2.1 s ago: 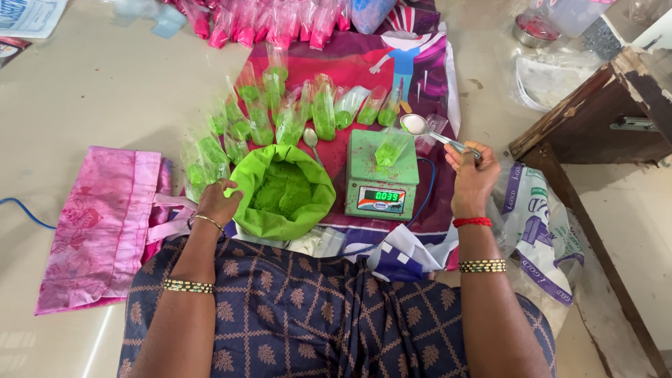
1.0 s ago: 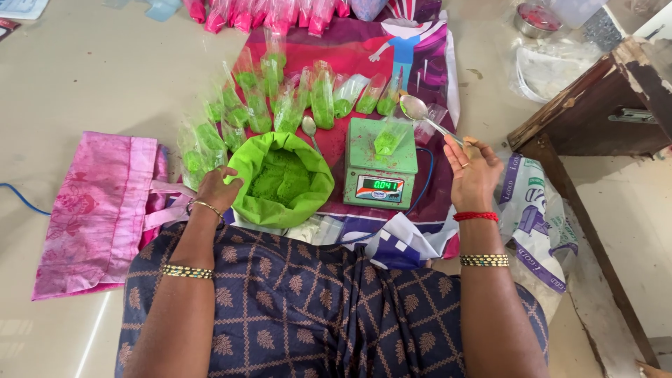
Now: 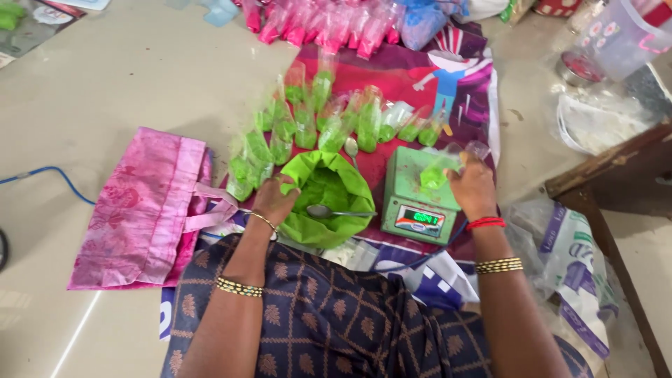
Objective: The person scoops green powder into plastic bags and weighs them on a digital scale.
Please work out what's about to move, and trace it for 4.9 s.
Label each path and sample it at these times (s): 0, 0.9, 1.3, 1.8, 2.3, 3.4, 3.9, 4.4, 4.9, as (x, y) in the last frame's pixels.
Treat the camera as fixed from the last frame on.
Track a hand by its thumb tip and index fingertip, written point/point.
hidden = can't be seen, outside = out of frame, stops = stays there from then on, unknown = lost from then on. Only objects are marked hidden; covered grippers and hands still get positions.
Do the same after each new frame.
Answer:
green cloth bag of powder: (326, 200) (319, 194) (305, 206) (307, 200) (305, 204) (325, 198) (321, 195) (335, 194) (339, 196)
clear packet of green powder: (437, 173) (298, 105) (222, 92) (258, 118) (243, 117) (253, 126) stops
left hand: (298, 191)/(291, 183) (312, 194)/(306, 183) (317, 202)/(312, 189) (318, 200)/(314, 189) (318, 202)/(314, 189) (304, 193)/(301, 186) (281, 198)/(249, 185) (287, 219)/(292, 210) (310, 206)/(287, 203)
right hand: (448, 169)/(462, 154) (312, 83)/(306, 83) (232, 76)/(228, 77) (260, 107)/(259, 108) (246, 103)/(245, 102) (357, 211)/(352, 200) (399, 233)/(394, 228) (378, 205)/(384, 202) (366, 214)/(364, 205)

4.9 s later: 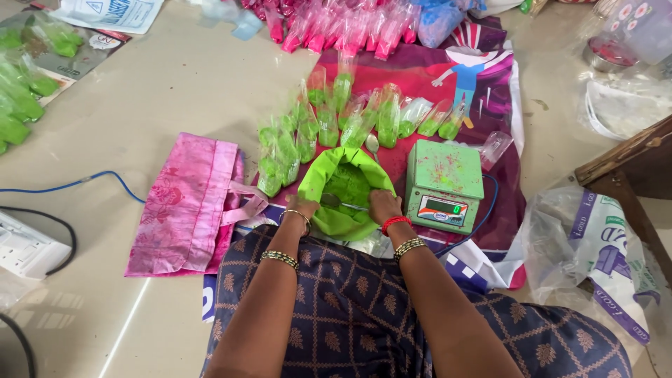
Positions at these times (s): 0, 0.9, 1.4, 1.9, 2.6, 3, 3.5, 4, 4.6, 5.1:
green cloth bag of powder: (345, 193) (349, 172) (344, 177) (349, 188) (355, 167) (344, 179) (334, 191) (337, 191) (336, 187) (343, 192)
long steel spoon: (348, 205) (407, 183) (403, 185) (404, 190) (406, 197) (394, 203) (379, 210) (366, 216) (373, 202) (336, 212)
left hand: (318, 204)/(297, 201) (328, 158)/(325, 152) (318, 179)/(313, 180) (330, 208)/(325, 208) (337, 159)/(335, 157) (317, 186)/(313, 184) (319, 204)/(290, 199) (304, 218)/(300, 220) (304, 206)/(297, 206) (310, 216)/(284, 204)
right hand: (371, 208)/(370, 200) (438, 199)/(429, 197) (427, 203)/(420, 190) (409, 230)/(399, 220) (422, 210)/(413, 200) (409, 213)/(400, 207) (378, 235)/(369, 228) (382, 228)/(376, 220) (392, 208)/(386, 204) (348, 209)/(340, 207)

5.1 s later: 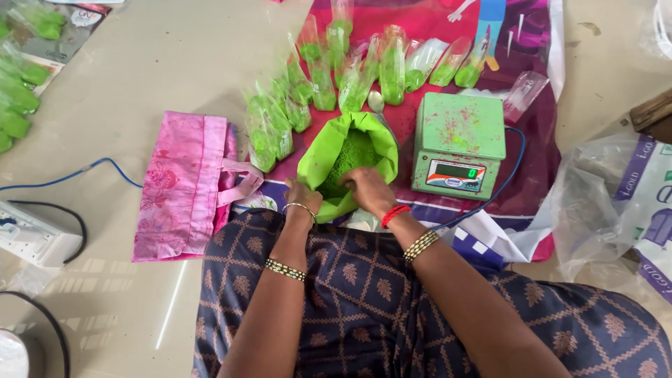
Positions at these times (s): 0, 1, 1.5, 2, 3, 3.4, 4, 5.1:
green cloth bag of powder: (349, 164) (353, 171) (351, 171) (350, 171) (357, 178) (354, 180) (355, 179) (357, 176)
long steel spoon: (338, 189) (355, 189) (356, 186) (352, 180) (371, 147) hidden hidden hidden
left hand: (314, 193)/(287, 182) (320, 207)/(302, 190) (327, 206)/(299, 183) (325, 204)/(301, 184) (347, 116)/(348, 110) (353, 117)/(356, 107) (353, 112)/(359, 101) (353, 110)/(357, 96)
right hand: (351, 184)/(342, 183) (369, 184)/(357, 180) (379, 181)/(365, 178) (374, 174)/(364, 171) (382, 164)/(381, 154) (389, 164)/(387, 143) (390, 161)/(381, 138) (393, 174)/(385, 154)

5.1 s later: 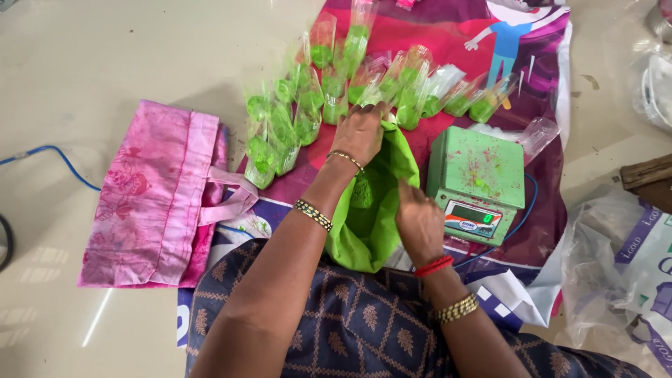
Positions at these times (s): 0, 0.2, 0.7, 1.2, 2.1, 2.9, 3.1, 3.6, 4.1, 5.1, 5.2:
left hand: (376, 126)/(383, 112) (377, 132)/(382, 117) (376, 131)/(384, 118) (376, 133)/(382, 124) (378, 133)/(383, 124) (366, 130)/(373, 122) (365, 129)/(373, 120) (365, 133)/(373, 123) (358, 136)/(350, 113) (367, 139)/(377, 119) (363, 135)/(374, 119)
right hand: (409, 202)/(403, 178) (404, 196)/(399, 173) (399, 204)/(394, 180) (402, 184)/(402, 157) (418, 198)/(410, 176) (403, 195)/(390, 170) (406, 187)/(399, 159) (400, 191)/(395, 159) (391, 180)/(378, 151) (403, 176)/(385, 158) (407, 182)/(388, 165)

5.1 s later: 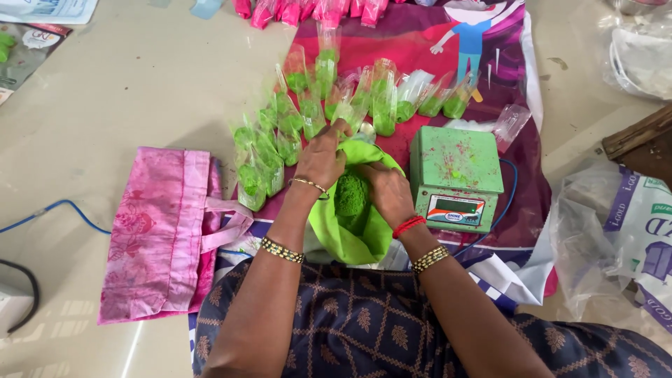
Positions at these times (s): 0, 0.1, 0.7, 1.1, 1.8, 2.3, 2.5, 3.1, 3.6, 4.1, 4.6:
green cloth bag of powder: (355, 201) (354, 198) (345, 197) (348, 196) (344, 200) (341, 202) (342, 203) (338, 203) (346, 205) stops
long steel spoon: hidden hidden hidden hidden hidden hidden hidden hidden (363, 167) (359, 178) (368, 184)
left hand: (336, 153)/(342, 133) (332, 150)/(339, 134) (320, 146)/(334, 146) (323, 148)/(333, 140) (344, 150)/(354, 121) (344, 134)/(350, 128) (342, 135)/(352, 131) (341, 132)/(348, 128) (352, 141)/(350, 129) (352, 159)/(340, 157) (343, 146)/(343, 144)
right hand: (376, 182)/(356, 168) (382, 188)/(361, 174) (378, 184)/(363, 162) (383, 188)/(373, 165) (377, 191)/(369, 166) (371, 187)/(365, 161) (373, 187)/(365, 164) (369, 197)/(360, 174) (381, 186)/(375, 155) (381, 210)/(371, 184) (383, 197)/(375, 169)

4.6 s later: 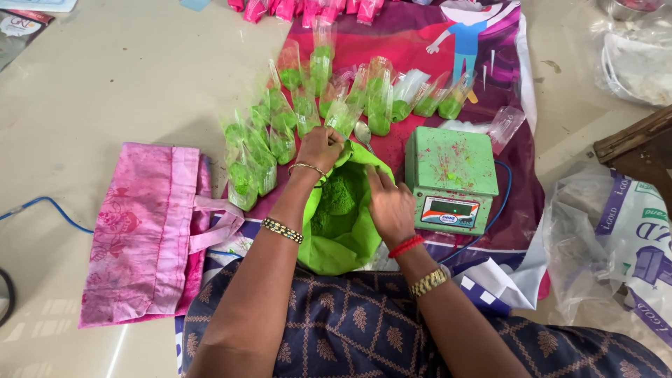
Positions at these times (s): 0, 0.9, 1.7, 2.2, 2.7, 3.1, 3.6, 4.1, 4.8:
green cloth bag of powder: (341, 210) (342, 208) (338, 197) (343, 208) (343, 193) (344, 197) (344, 191) (341, 186) (339, 184)
long steel spoon: (365, 184) (380, 195) (415, 198) (355, 227) (346, 223) (361, 228) (367, 205) stops
left hand: (339, 145)/(339, 143) (349, 160)/(347, 152) (364, 229)/(362, 232) (304, 207)/(298, 191) (301, 196)/(304, 183) (299, 200)/(301, 184) (300, 197)/(304, 176) (311, 198)/(305, 181) (310, 201)/(300, 184)
right hand: (379, 197)/(371, 169) (407, 221)/(403, 207) (444, 219)/(439, 203) (393, 242)/(377, 225) (369, 235)/(354, 220) (383, 243)/(372, 225) (390, 213)/(383, 201) (410, 234)/(413, 225) (379, 243)/(390, 228)

